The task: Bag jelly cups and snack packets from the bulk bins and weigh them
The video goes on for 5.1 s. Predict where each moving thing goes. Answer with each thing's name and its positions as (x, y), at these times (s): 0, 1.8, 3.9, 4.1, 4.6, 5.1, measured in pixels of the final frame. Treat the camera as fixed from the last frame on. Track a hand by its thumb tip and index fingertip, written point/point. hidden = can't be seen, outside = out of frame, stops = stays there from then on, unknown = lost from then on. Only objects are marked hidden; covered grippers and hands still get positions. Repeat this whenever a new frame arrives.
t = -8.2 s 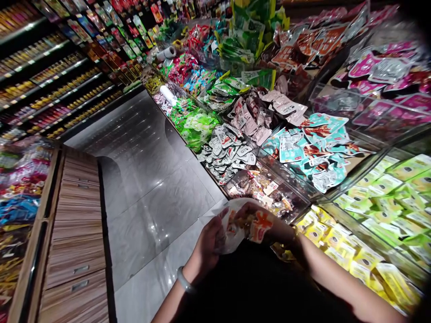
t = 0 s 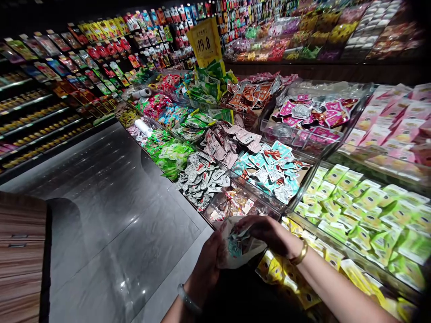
handful of teal snack packets: (236, 246) (229, 242) (232, 237) (231, 236) (229, 238) (230, 235)
white and dark green snack packet: hidden hidden hidden hidden (195, 165) (203, 152)
left hand: (225, 229)/(230, 221) (213, 233)/(222, 229) (217, 229)/(224, 228) (216, 229)/(223, 228) (212, 232)/(221, 228) (211, 229)/(221, 226)
right hand: (253, 232)/(243, 224) (227, 202)/(231, 206) (251, 237)/(253, 243) (246, 229)/(246, 234) (196, 172)/(198, 165) (208, 155)/(206, 152)

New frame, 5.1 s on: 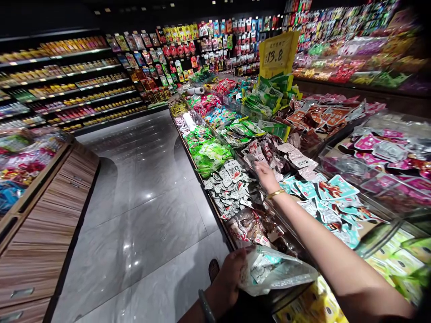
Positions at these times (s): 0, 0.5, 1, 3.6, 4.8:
handful of teal snack packets: (267, 265) (285, 263) hidden hidden hidden
white and dark green snack packet: (251, 162) (266, 270) (262, 265) (267, 267) (278, 265)
left hand: (247, 249)/(255, 249) (253, 246)/(259, 249) (251, 247)/(259, 254) (252, 244)/(253, 258) (265, 280)/(252, 243)
right hand: (255, 167)/(252, 163) (317, 261)/(300, 256) unknown

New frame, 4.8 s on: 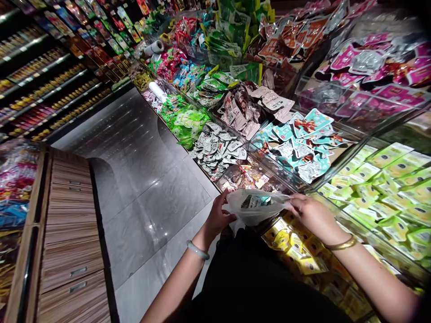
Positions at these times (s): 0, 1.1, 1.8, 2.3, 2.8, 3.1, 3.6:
translucent plastic bag: (253, 208) outside hidden hidden hidden hidden hidden
white and dark green snack packet: (254, 202) outside hidden hidden hidden hidden hidden
left hand: (240, 215)/(230, 191) outside unknown
right hand: (286, 205)/(285, 207) outside unknown

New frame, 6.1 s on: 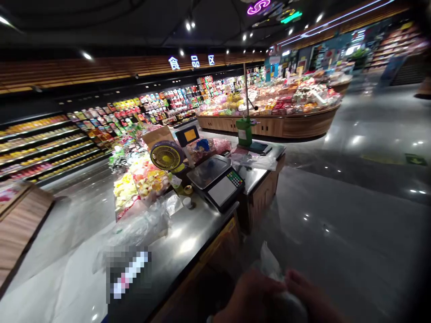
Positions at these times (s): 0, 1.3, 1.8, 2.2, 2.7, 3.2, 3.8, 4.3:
translucent plastic bag: (277, 283) (208, 161) (211, 169) (211, 162) stops
right hand: (282, 277)/(287, 288) (231, 181)/(230, 175) (246, 182)/(245, 182) (241, 183)/(241, 178) (235, 182)/(238, 179) (238, 183)/(238, 179) (236, 184)/(238, 176) (235, 167)/(234, 166)

